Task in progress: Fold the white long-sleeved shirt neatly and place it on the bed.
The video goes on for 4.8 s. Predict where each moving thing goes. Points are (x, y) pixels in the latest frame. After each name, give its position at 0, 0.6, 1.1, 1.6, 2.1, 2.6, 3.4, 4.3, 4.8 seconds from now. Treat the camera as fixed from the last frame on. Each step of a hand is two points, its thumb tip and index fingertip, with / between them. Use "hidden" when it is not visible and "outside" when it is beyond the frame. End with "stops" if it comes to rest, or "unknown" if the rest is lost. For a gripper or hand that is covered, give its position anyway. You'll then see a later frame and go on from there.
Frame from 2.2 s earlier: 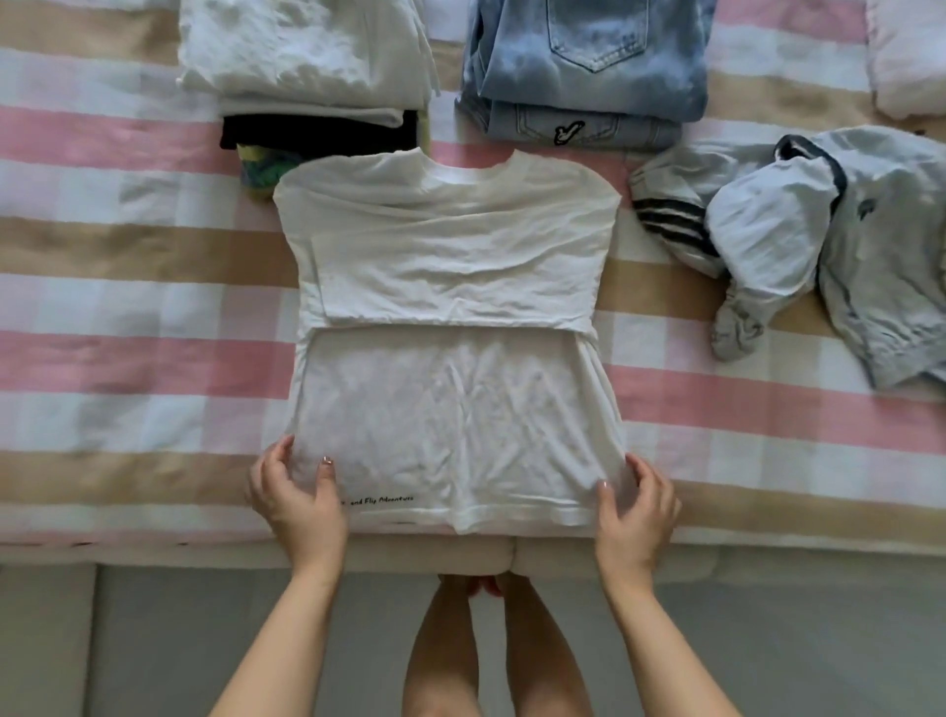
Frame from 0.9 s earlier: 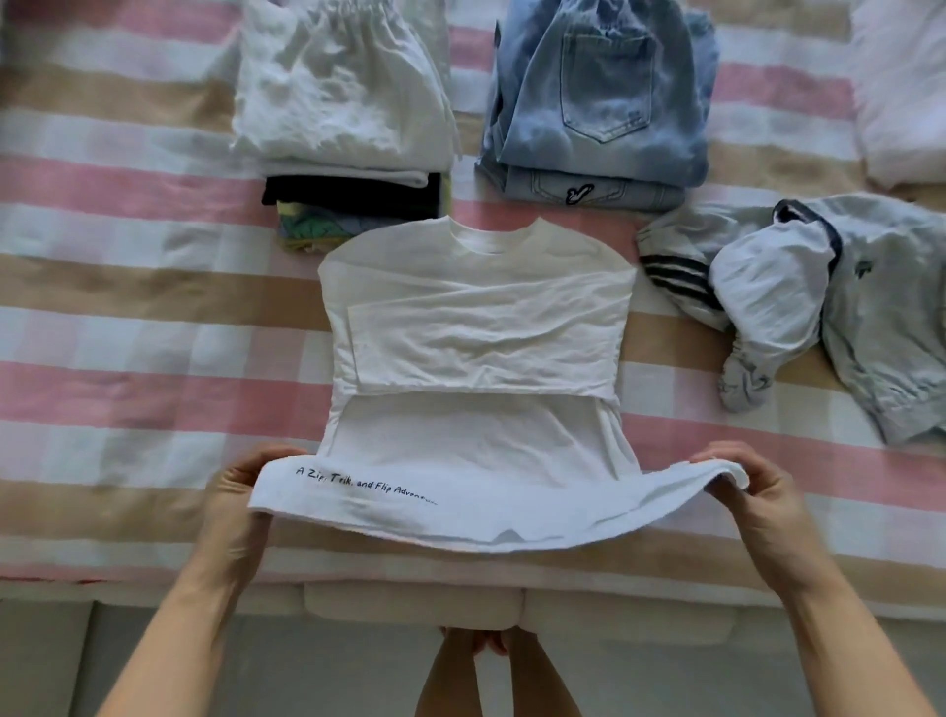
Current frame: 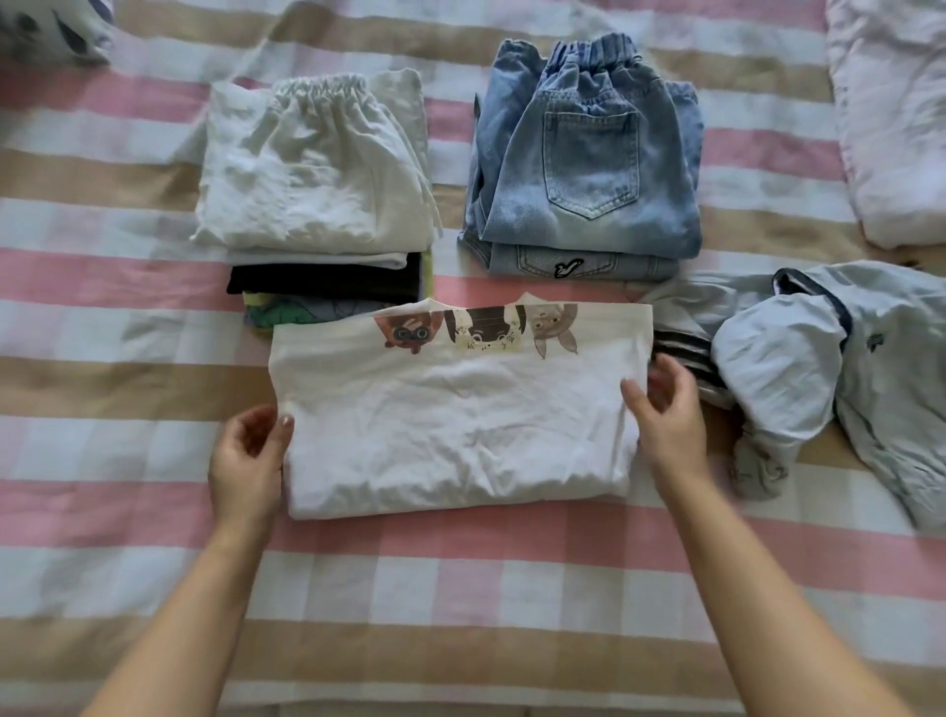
white long-sleeved shirt: (461, 411) (468, 429) (474, 515) (479, 551) (487, 569) (499, 569) (373, 562) (430, 528) (624, 84)
left hand: (284, 416)/(275, 408) (290, 509)/(287, 517) (279, 601)/(252, 610) (344, 611)/(317, 586) (655, 522)/(630, 500) (633, 511)/(629, 494) (290, 507)/(290, 483) (372, 522)/(363, 493) (558, 68)/(553, 40)
right hand: (623, 381)/(652, 358) (659, 502)/(647, 507) (644, 604)/(651, 602) (658, 650)/(676, 636) (644, 659)/(669, 650) (634, 681)/(666, 668) (275, 683)/(262, 666) (482, 517)/(497, 497) (698, 58)/(701, 60)

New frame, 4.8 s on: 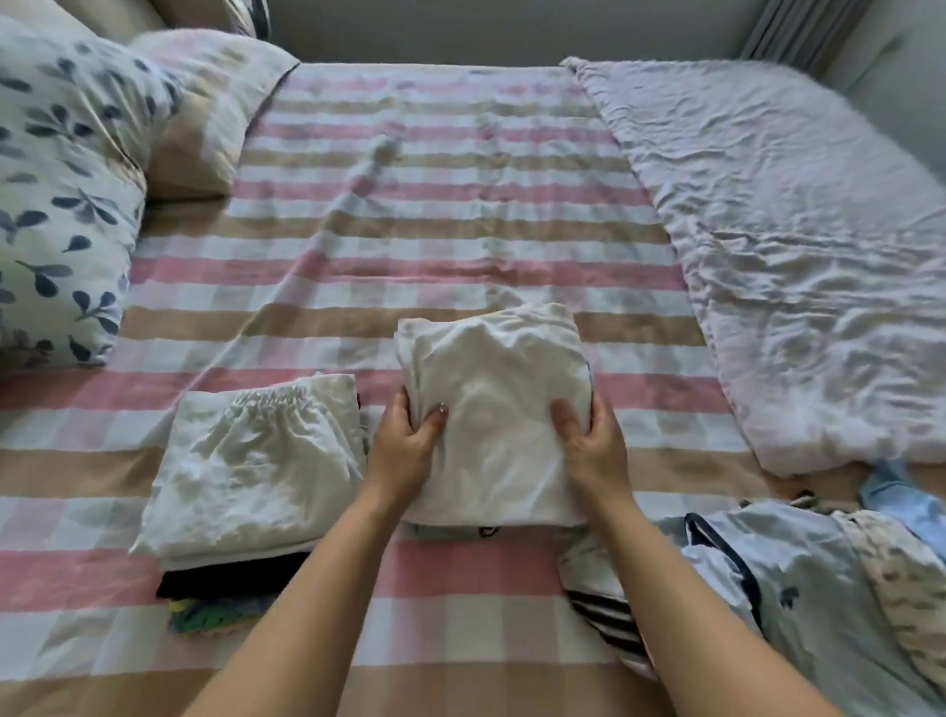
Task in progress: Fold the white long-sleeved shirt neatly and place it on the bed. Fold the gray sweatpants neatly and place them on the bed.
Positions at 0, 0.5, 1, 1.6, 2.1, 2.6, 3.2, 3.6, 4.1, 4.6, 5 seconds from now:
white long-sleeved shirt: (497, 417) (495, 407) (488, 398) stops
gray sweatpants with black stripes: (769, 599) (769, 599) (769, 599) (760, 614) outside outside outside outside outside outside hidden
left hand: (444, 405)/(438, 387) (447, 397)/(435, 409) (555, 529)/(566, 505) (693, 668)/(675, 631) outside outside outside outside outside outside unknown
right hand: (552, 393)/(561, 382) (553, 390)/(555, 386) (672, 527)/(672, 506) (715, 695)/(730, 682) outside outside outside outside outside unknown

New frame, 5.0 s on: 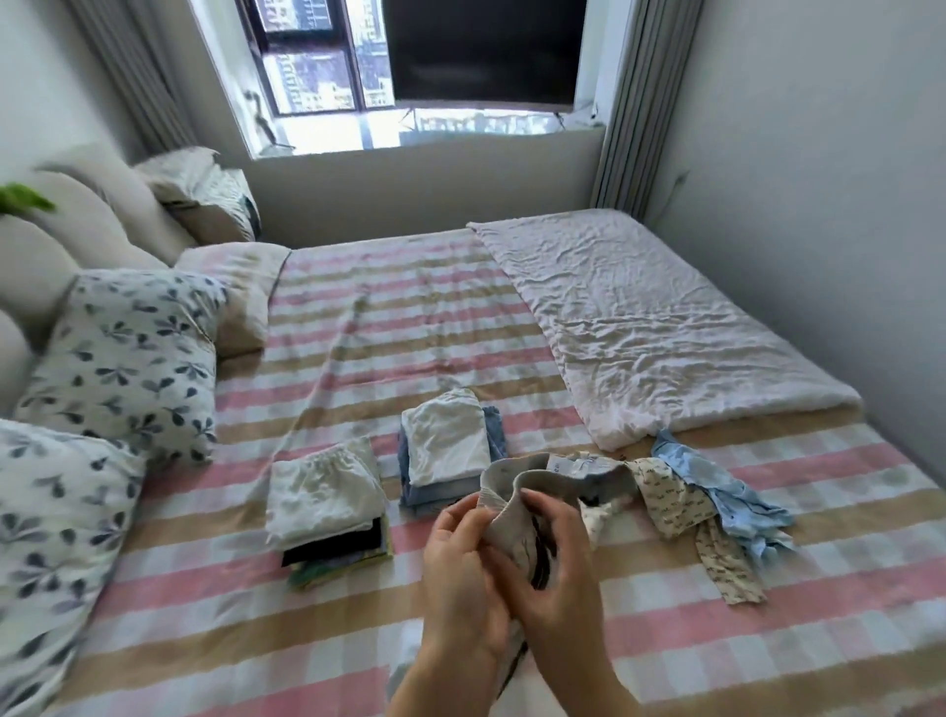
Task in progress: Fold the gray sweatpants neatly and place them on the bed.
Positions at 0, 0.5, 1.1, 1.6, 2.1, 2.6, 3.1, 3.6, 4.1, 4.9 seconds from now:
gray sweatpants with black stripes: (525, 510) (463, 612) (490, 520) (490, 483) (454, 481) (430, 483) (421, 481) (399, 530) (401, 517) (400, 503)
left hand: (492, 510)/(493, 492) (419, 517)/(434, 504) (315, 369)/(328, 349) (363, 403)/(372, 387) (294, 372)/(322, 375) (277, 370)/(265, 338) (274, 340)/(266, 344) (368, 366)/(364, 351) (315, 382)/(252, 319) (366, 359)/(357, 345)
right hand: (484, 548)/(516, 493) (472, 489)/(448, 492) (479, 315)/(460, 324) (515, 301)/(499, 303) (521, 298)/(512, 305) (504, 311)/(491, 280) (483, 300)/(497, 298) (377, 372)/(369, 340) (425, 357)/(394, 328) (436, 355)/(416, 322)

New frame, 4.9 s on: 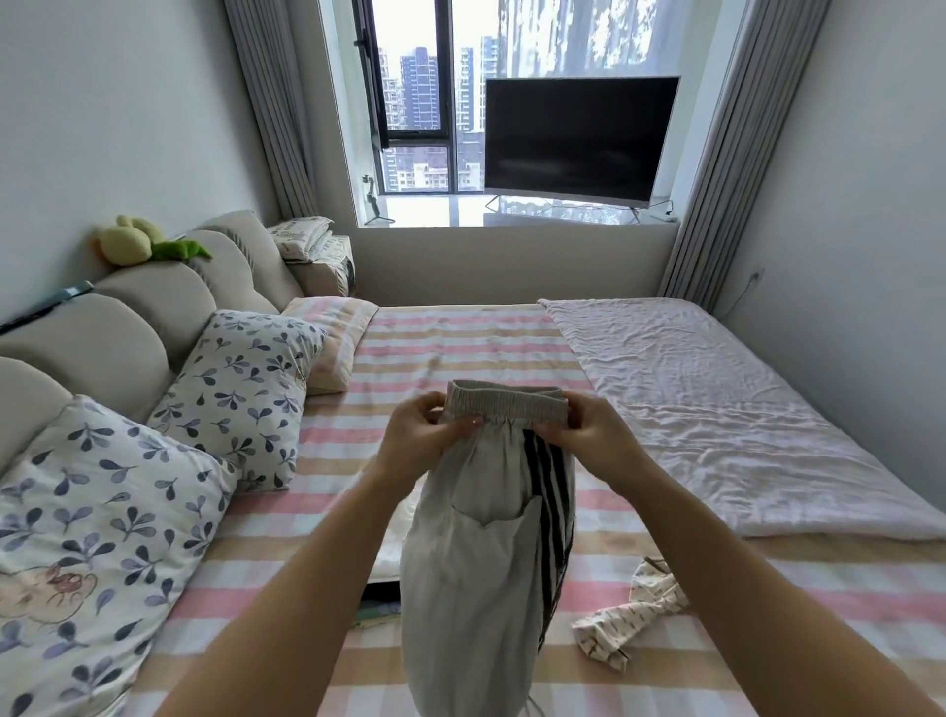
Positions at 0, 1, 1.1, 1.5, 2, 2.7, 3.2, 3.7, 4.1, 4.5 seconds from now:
gray sweatpants with black stripes: (485, 554) (507, 456) (505, 502) (500, 552) (500, 594) (494, 628) (495, 632) (492, 630) (492, 624) (492, 594)
left hand: (476, 424)/(470, 412) (480, 407)/(478, 414) (480, 450)/(479, 462) (481, 646)/(478, 638) outside outside outside (446, 660)/(442, 665) (436, 631)/(426, 625) (462, 521)/(449, 508)
right hand: (535, 429)/(522, 399) (534, 408)/(534, 424) (528, 451)/(536, 472) (530, 645)/(525, 640) outside outside outside (556, 653)/(544, 662) (550, 616)/(554, 613) (514, 513)/(530, 505)

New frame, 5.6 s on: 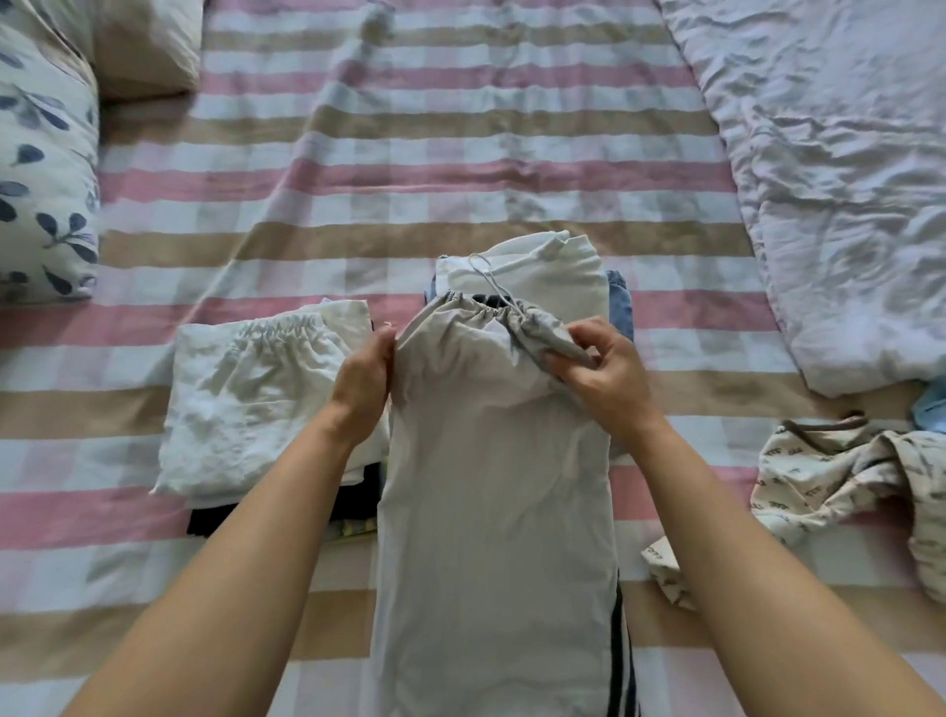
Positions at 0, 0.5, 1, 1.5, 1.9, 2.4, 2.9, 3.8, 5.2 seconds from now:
gray sweatpants with black stripes: (500, 532) (501, 494) (507, 481) (511, 500) (513, 587) (512, 588) (516, 655) (512, 560) (518, 562)
left hand: (406, 322)/(435, 346) (443, 278)/(459, 299) (438, 285)/(421, 269) (483, 344)/(487, 300) (464, 713)/(479, 696) outside outside (412, 665)/(426, 679) (460, 407)/(443, 368)
right hand: (537, 354)/(544, 347) (565, 281)/(543, 315) (596, 258)/(597, 249) (541, 333)/(546, 283) (570, 715)/(549, 700) outside outside (597, 677)/(613, 713) (579, 398)/(582, 366)

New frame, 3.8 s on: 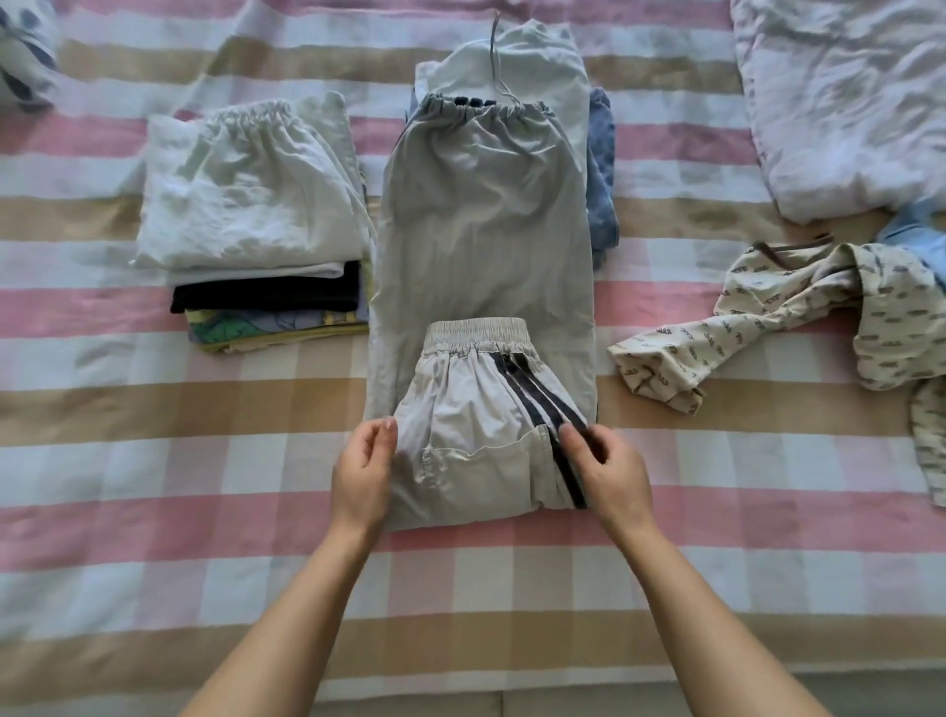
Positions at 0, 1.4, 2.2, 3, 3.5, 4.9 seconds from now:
gray sweatpants with black stripes: (485, 333) (491, 333) (492, 330) (488, 427) (490, 434) (482, 437)
left hand: (390, 418)/(404, 435) (437, 174)/(420, 139) (422, 182)/(423, 155) (473, 445)/(492, 396) (408, 352)/(378, 333) (377, 330)/(377, 338)
right hand: (559, 424)/(572, 460) (554, 166)/(559, 138) (541, 176)/(551, 158) (517, 433)/(503, 395) (568, 349)/(581, 343) (577, 348)/(577, 356)

